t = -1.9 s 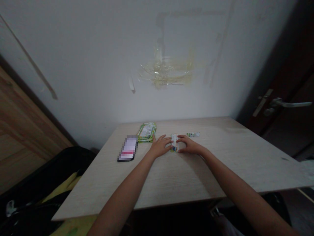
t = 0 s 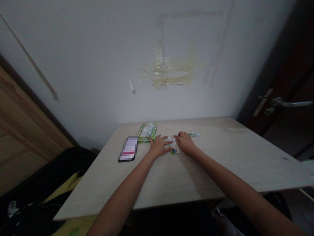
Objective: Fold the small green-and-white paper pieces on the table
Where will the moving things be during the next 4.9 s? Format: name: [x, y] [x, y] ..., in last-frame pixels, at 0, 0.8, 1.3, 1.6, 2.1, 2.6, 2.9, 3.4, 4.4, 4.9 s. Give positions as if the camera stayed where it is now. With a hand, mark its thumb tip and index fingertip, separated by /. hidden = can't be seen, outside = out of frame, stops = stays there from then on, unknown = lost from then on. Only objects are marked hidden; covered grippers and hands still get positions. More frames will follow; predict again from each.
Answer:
right hand: [176, 140]/[174, 137] [177, 140]/[175, 139] [176, 140]/[176, 139] [177, 141]/[175, 139] [177, 145]/[175, 139] [179, 150]/[175, 140] [179, 153]/[176, 140] [179, 155]/[175, 140] [179, 145]/[178, 146] [178, 142]/[176, 141]

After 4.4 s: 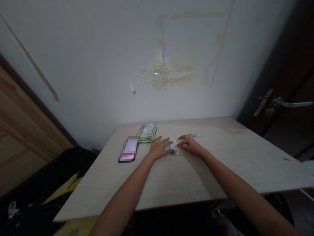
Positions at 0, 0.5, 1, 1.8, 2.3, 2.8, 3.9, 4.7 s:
left hand: [174, 150]/[173, 142] [174, 151]/[173, 142] [174, 151]/[173, 142] [174, 150]/[174, 142] [171, 147]/[171, 141] [170, 147]/[169, 142] [170, 147]/[170, 144] [170, 145]/[170, 140]
right hand: [179, 146]/[178, 146] [178, 142]/[177, 142] [178, 141]/[176, 138] [177, 141]/[175, 136] [177, 145]/[175, 143] stops

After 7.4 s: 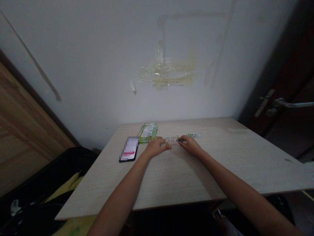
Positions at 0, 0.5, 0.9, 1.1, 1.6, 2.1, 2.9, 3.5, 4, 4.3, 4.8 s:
left hand: [170, 146]/[167, 145] [168, 144]/[167, 133] [169, 145]/[171, 143] stops
right hand: [179, 143]/[178, 142] [179, 143]/[179, 132] [178, 145]/[173, 143] [176, 145]/[174, 145] [174, 146]/[174, 144] [178, 146]/[175, 143] [180, 147]/[176, 144] [180, 147]/[176, 145] [177, 147]/[175, 145] [177, 146]/[175, 145] [175, 143]/[175, 142]

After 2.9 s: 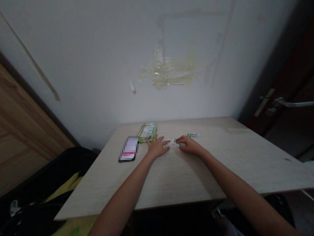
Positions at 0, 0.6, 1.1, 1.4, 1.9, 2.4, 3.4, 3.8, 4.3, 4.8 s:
right hand: [180, 147]/[175, 143] [180, 146]/[176, 145] [177, 147]/[174, 145] [177, 146]/[175, 145] [174, 143]/[175, 142] [174, 143]/[175, 141] [176, 145]/[174, 145] stops

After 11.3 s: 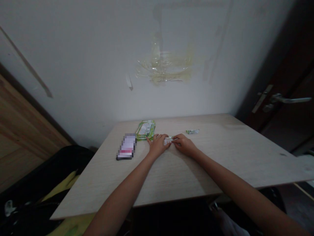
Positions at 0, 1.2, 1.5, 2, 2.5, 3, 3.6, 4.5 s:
right hand: [175, 144]/[171, 143] [175, 144]/[171, 143] [176, 143]/[174, 141] [177, 141]/[176, 140] stops

